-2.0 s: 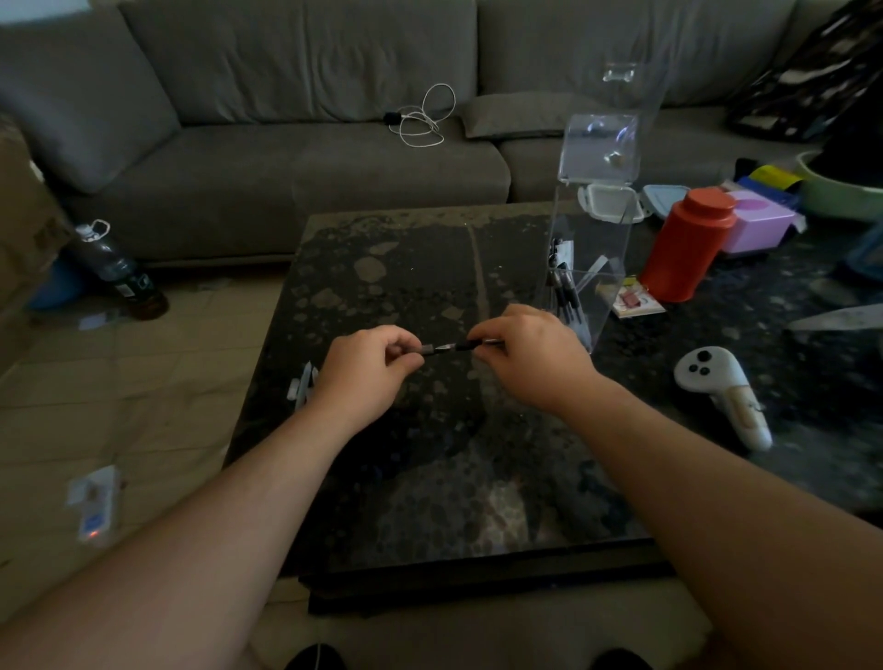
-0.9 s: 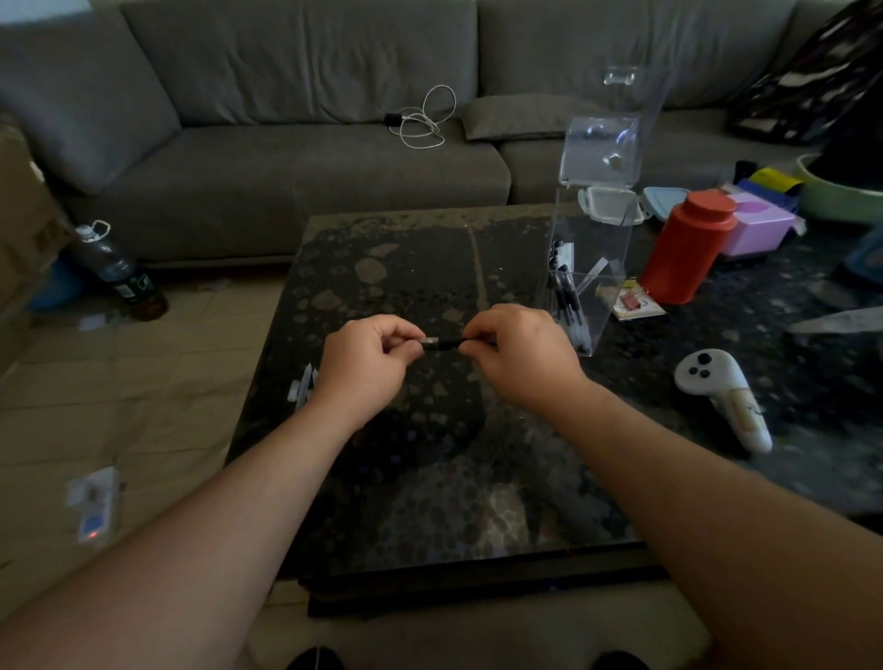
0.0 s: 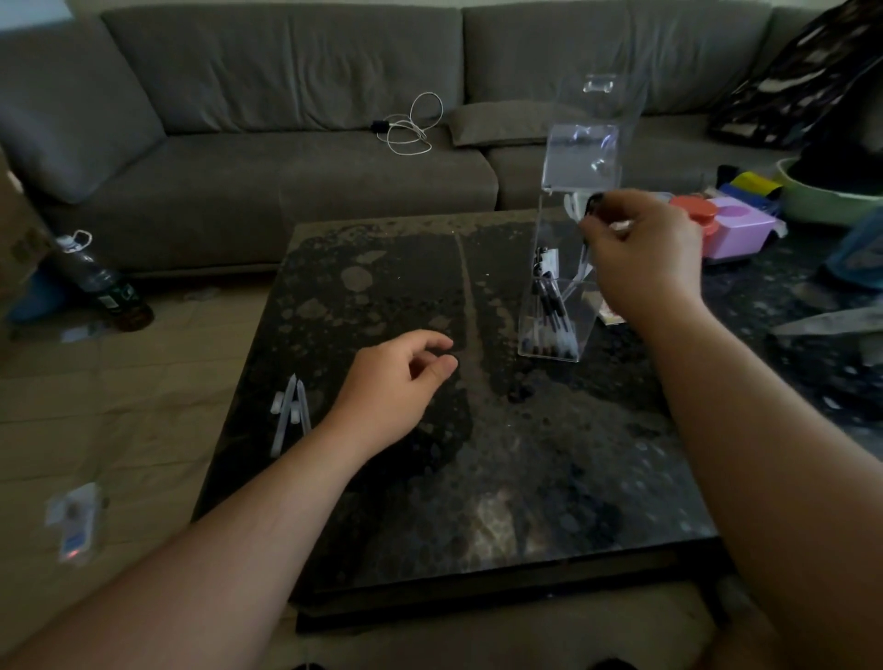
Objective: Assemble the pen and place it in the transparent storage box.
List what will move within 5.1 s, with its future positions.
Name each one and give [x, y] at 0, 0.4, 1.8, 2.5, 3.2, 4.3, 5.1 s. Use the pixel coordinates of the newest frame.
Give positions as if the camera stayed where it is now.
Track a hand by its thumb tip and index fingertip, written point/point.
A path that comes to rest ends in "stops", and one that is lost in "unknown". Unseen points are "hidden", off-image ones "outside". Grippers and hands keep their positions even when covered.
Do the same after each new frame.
black pen: [592, 210] [559, 287] hidden hidden hidden hidden hidden
gray pen: [304, 407] [304, 407] [360, 391] [421, 396] [458, 347] [447, 355] [437, 363]
clear pen cap: [295, 412] [295, 412] hidden hidden hidden [401, 360] [412, 366]
left hand: [448, 354]/[451, 339] [452, 364]/[456, 352] [319, 390]/[356, 386] [342, 395]/[364, 373] [393, 352]/[405, 354] [400, 356]/[401, 353] [405, 361]/[415, 356]
right hand: [589, 220]/[591, 202] [578, 273]/[564, 236] [365, 435]/[357, 414] [426, 421]/[441, 391] [455, 356]/[462, 358] [444, 351]/[446, 349] [432, 360]/[436, 359]

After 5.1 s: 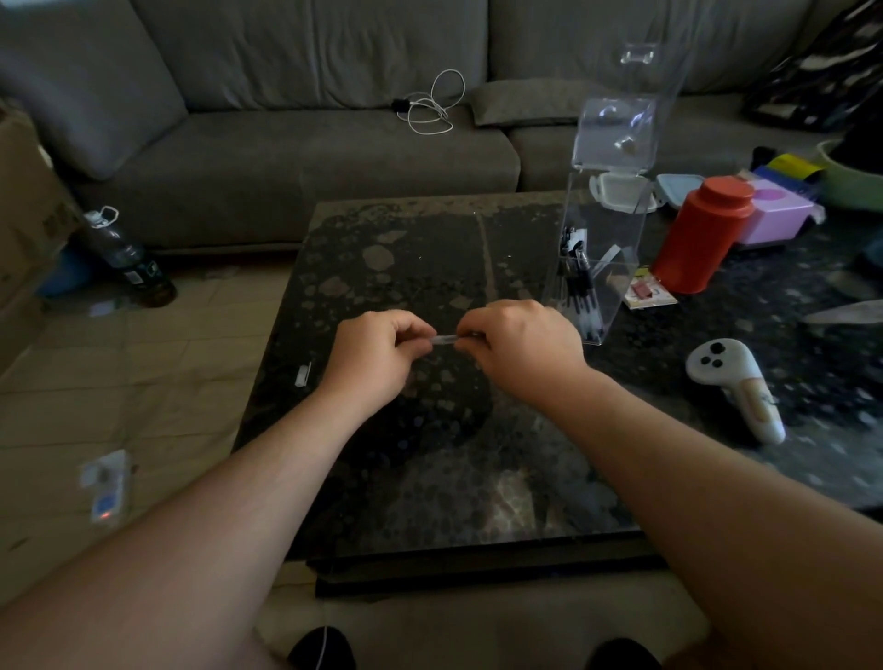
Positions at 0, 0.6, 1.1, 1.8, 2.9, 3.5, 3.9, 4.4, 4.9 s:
gray pen: [462, 338] [471, 341] [650, 169] [590, 277] hidden hidden hidden hidden hidden
clear pen cap: [437, 340] [457, 340] hidden hidden hidden hidden hidden hidden hidden
gray pen: hidden [349, 368] [349, 368] [349, 368] [352, 357] [480, 339] [500, 325] [480, 339] [474, 330]
clear pen cap: [302, 374] [302, 374] [302, 374] [302, 374] [313, 361] [400, 337] [443, 345] [452, 348] [454, 334]
left hand: [428, 338]/[438, 332] [452, 341]/[455, 332] [477, 334]/[478, 313] [494, 365]/[509, 349] [311, 358]/[300, 348] [389, 335]/[401, 326] [435, 344]/[442, 343] [442, 345]/[451, 341] [443, 332]/[452, 327]
right hand: [456, 336]/[460, 335] [472, 335]/[472, 332] [654, 151]/[662, 155] [595, 255]/[587, 227] [335, 410]/[348, 394] [488, 364]/[479, 350] [501, 332]/[490, 328] [481, 338]/[472, 337] [470, 329]/[472, 328]

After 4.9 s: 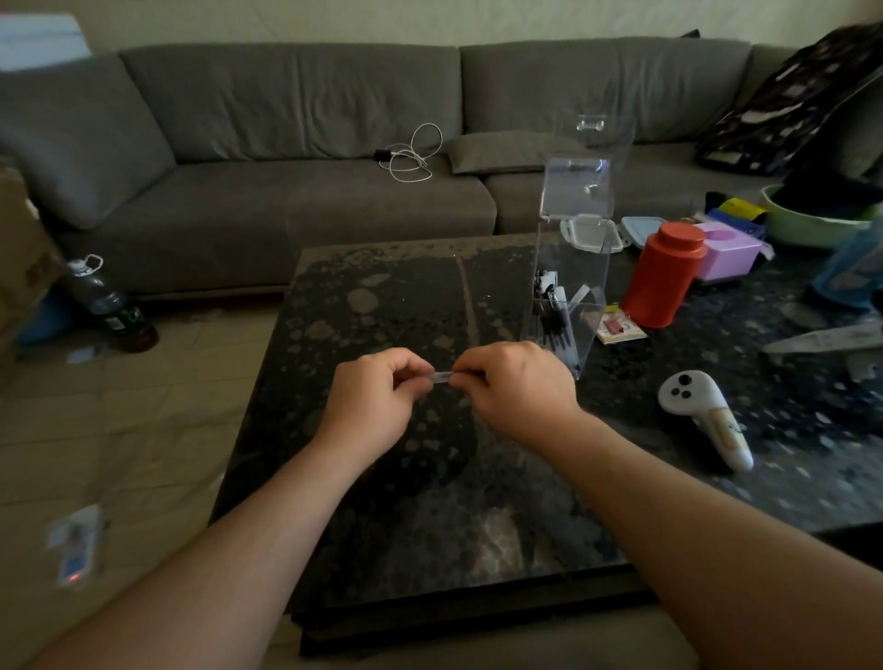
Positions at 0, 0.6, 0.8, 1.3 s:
gray pen: [453, 377] [460, 376] [570, 293] [573, 309]
left hand: [426, 375]/[435, 369] [451, 376]/[443, 380] [460, 375]/[455, 381] [465, 396]/[468, 405]
right hand: [451, 371]/[454, 370] [457, 379]/[453, 379] [579, 238]/[586, 208] [577, 285]/[577, 280]

